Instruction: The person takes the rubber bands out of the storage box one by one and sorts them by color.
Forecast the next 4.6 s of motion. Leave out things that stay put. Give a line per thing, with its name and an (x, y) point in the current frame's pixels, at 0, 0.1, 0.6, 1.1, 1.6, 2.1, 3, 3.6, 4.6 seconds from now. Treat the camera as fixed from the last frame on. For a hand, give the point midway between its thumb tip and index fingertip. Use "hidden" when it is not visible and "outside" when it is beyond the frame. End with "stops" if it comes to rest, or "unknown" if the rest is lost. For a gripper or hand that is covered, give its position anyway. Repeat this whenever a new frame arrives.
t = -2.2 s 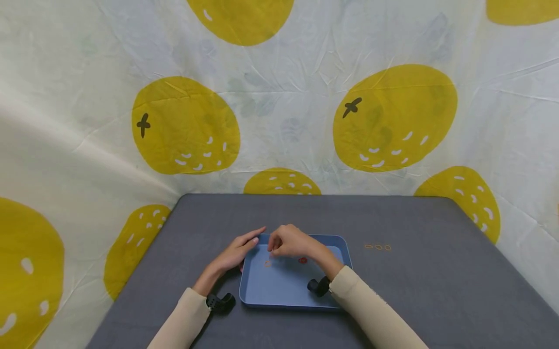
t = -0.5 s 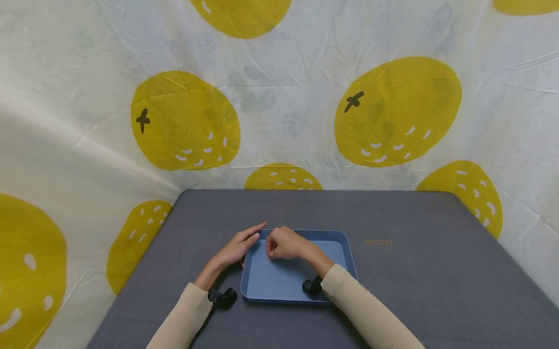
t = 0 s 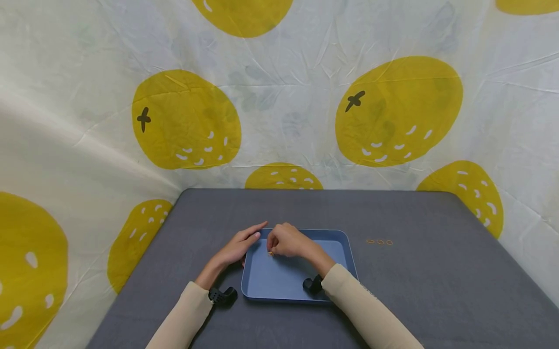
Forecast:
yellow rubber band: (270, 255) (270, 255) (270, 257) (270, 258) hidden hidden (290, 238) (316, 231) (346, 229)
right hand: (274, 253) (274, 253) (273, 257) (275, 258) (274, 255) (276, 254) (295, 238) (321, 231) (352, 227)

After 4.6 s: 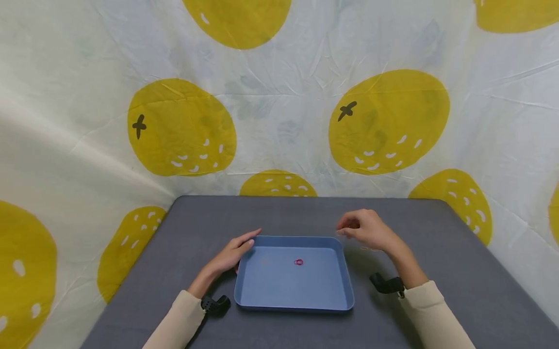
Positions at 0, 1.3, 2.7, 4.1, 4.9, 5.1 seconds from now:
yellow rubber band: (339, 235) (381, 242) (390, 248) stops
right hand: (345, 233) (388, 239) (397, 249) (399, 243) (396, 236) (396, 235)

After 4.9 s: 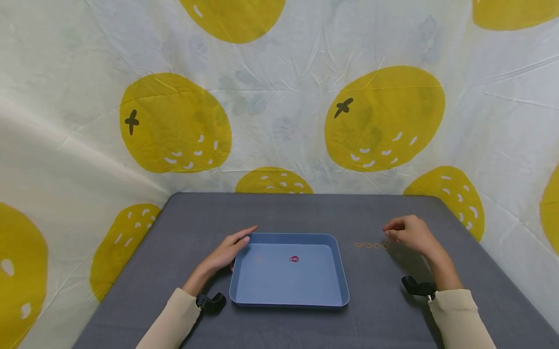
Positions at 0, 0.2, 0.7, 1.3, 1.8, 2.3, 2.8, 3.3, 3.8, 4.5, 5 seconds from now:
right hand: (391, 233) (391, 232) (390, 230) (389, 230) (387, 231) (385, 230) (383, 230) (383, 231) (381, 231) (358, 230) (328, 227)

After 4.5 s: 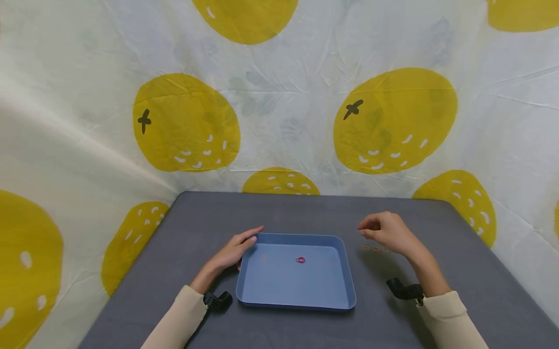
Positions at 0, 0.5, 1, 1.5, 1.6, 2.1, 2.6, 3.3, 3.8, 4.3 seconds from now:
right hand: (366, 232) (336, 229) (306, 235) (284, 245) (282, 247) (278, 251) (272, 253) (270, 260) (270, 257) (273, 248)

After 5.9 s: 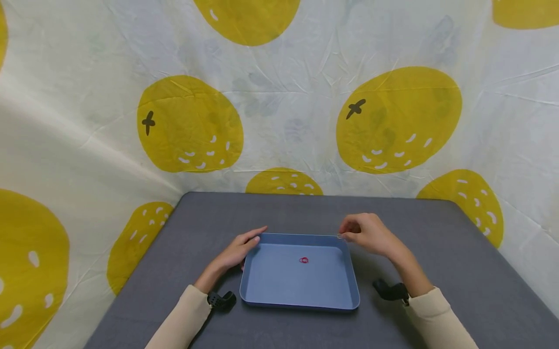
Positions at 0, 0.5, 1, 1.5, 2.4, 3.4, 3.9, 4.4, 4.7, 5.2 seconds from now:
yellow rubber band: (339, 237) (357, 239) (365, 239) (371, 238) (384, 241) (395, 242) (398, 245) (401, 247) stops
right hand: (347, 238) (366, 240) (374, 239) (380, 238) (393, 241) (403, 242) (407, 244) (410, 248) stops

